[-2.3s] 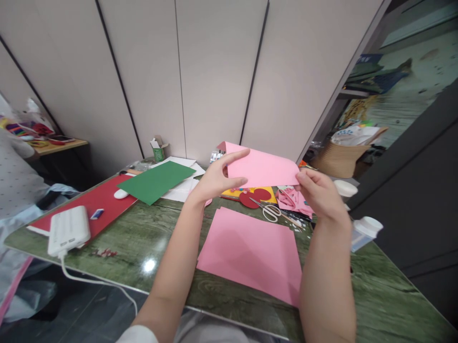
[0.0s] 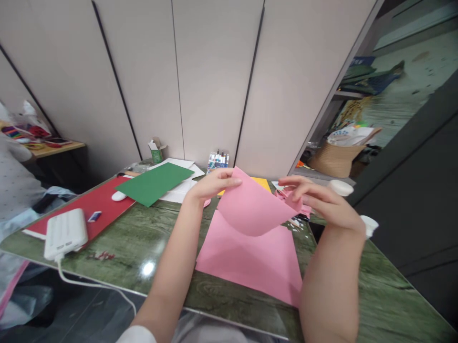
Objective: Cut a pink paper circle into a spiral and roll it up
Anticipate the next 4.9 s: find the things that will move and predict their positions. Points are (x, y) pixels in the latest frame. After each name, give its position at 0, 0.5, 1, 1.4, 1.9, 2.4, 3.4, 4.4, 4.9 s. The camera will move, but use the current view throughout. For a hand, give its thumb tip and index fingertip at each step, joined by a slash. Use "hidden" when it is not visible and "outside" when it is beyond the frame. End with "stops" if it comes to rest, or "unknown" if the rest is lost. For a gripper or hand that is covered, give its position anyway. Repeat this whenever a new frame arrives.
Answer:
pink paper sheet: (255, 207) (254, 216) (242, 216) (242, 216) (240, 216) (240, 213) (238, 210) (237, 206) (242, 208)
left hand: (243, 181)/(244, 184) (258, 196)/(256, 200) (251, 190)/(252, 195) (250, 192)/(249, 196) (251, 192)/(248, 197) (247, 189)/(248, 193) (246, 189)/(246, 192) (242, 185)/(240, 188) (245, 187)/(246, 189)
right hand: (300, 197)/(293, 203) (265, 188)/(262, 198) (272, 201)/(270, 202) (274, 213)/(273, 216) (267, 217)/(270, 218) (267, 216)/(270, 215) (260, 206)/(265, 209) (273, 201)/(277, 203) (277, 205)/(278, 212)

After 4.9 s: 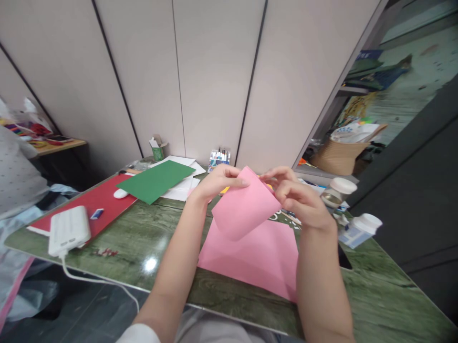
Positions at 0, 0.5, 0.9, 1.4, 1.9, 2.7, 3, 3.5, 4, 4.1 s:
pink paper sheet: (245, 206) (253, 190) (257, 189) (256, 195) (256, 201) (261, 205) stops
left hand: (247, 184)/(248, 186) (254, 167)/(249, 173) (258, 170)/(251, 155) (253, 166)/(251, 169) (256, 169)/(255, 172) (249, 169)/(248, 177) (248, 170)/(246, 176) (249, 174)/(247, 177) stops
right hand: (281, 203)/(282, 209) (272, 174)/(279, 156) (272, 173)/(278, 165) (272, 175)/(276, 168) (272, 174)/(273, 175) (273, 177)/(273, 178) stops

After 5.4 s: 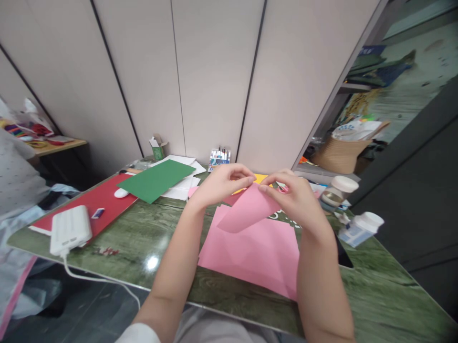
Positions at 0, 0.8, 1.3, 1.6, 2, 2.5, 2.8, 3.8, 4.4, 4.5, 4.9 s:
pink paper sheet: (250, 209) (252, 208) (251, 206) (250, 205) (249, 204) (247, 205) (248, 206) (245, 190) (248, 180) (248, 179) (253, 183)
left hand: (255, 179)/(256, 184) (254, 180)/(254, 183) (256, 185)/(256, 179) (256, 184)/(255, 176) (262, 180)/(264, 176) (261, 184)/(268, 181) (262, 184)/(268, 181) (246, 163)/(240, 151) (239, 157)/(233, 146) (240, 157)/(235, 146) (244, 158)/(240, 149)
right hand: (262, 186)/(261, 189) (262, 184)/(260, 187) (268, 182)/(266, 184) (269, 182)/(268, 185) (273, 183)/(273, 186) (270, 183)/(269, 184) (270, 182)/(270, 185) (277, 182)/(281, 171) (277, 174)/(282, 162) (278, 174)/(283, 162) (286, 171)/(291, 161)

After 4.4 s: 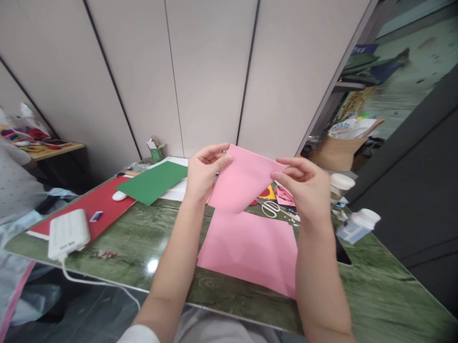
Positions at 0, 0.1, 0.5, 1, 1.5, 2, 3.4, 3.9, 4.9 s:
pink paper sheet: (243, 180) (244, 179) (248, 183) (248, 185) (254, 208) (250, 211) (264, 198) (248, 181) (256, 190)
left hand: (233, 157)/(228, 147) (234, 157)/(229, 147) (239, 158)/(235, 150) (240, 159)/(237, 152) (256, 180)/(258, 175) (257, 183)/(261, 179) (253, 172)/(256, 168) (235, 159)/(233, 152) (243, 168)/(240, 157)
right hand: (271, 174)/(277, 161) (272, 173)/(277, 161) (280, 170)/(285, 160) (283, 169)/(287, 166) (288, 213)/(291, 201) (282, 210)/(282, 209) (307, 170)/(296, 182) (287, 164)/(283, 162) (294, 169)/(293, 179)

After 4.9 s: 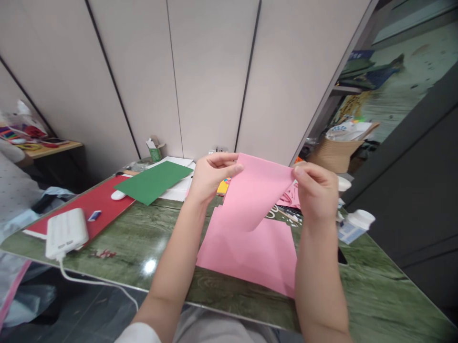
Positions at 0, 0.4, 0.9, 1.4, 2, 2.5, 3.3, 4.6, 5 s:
pink paper sheet: (256, 191) (258, 195) (261, 197) (259, 195) (266, 192) (262, 193) (264, 189) (265, 187) (265, 185)
left hand: (243, 168)/(241, 157) (247, 168)/(243, 158) (249, 170)/(240, 160) (247, 170)/(255, 169) (249, 174)/(258, 172) (251, 171)/(255, 160) (251, 179)/(258, 165) (252, 183)/(256, 155) (251, 181)/(256, 154)
right hand: (293, 170)/(291, 180) (289, 165)/(289, 173) (297, 168)/(300, 180) (294, 167)/(296, 181) (310, 174)/(307, 180) (291, 170)/(292, 181) (288, 169)/(295, 184) (284, 168)/(288, 178) (287, 166)/(286, 176)

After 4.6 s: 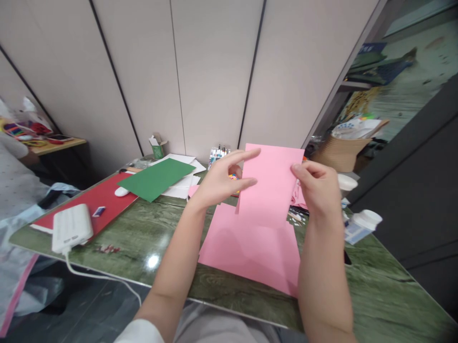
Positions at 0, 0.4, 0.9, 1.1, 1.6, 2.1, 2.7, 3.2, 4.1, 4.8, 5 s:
pink paper sheet: (269, 185) (269, 183) (269, 182) (268, 180) (267, 180) (265, 176) (262, 172) (264, 169) (264, 162) (262, 155) (262, 154)
left hand: (256, 181)/(261, 152) (255, 179)/(261, 151) (254, 177)/(260, 149) (253, 176)/(258, 148) (252, 177)/(257, 148) (252, 177)/(255, 145) (252, 175)/(251, 141) (251, 171)/(257, 156) (256, 179)/(258, 146) stops
right hand: (290, 166)/(294, 176) (293, 163)/(291, 174) (291, 163)/(290, 170) (289, 167)/(288, 173) (286, 167)/(286, 175) (283, 170)/(283, 178) (282, 172)/(282, 179) (282, 170)/(282, 177) (284, 168)/(282, 176) stops

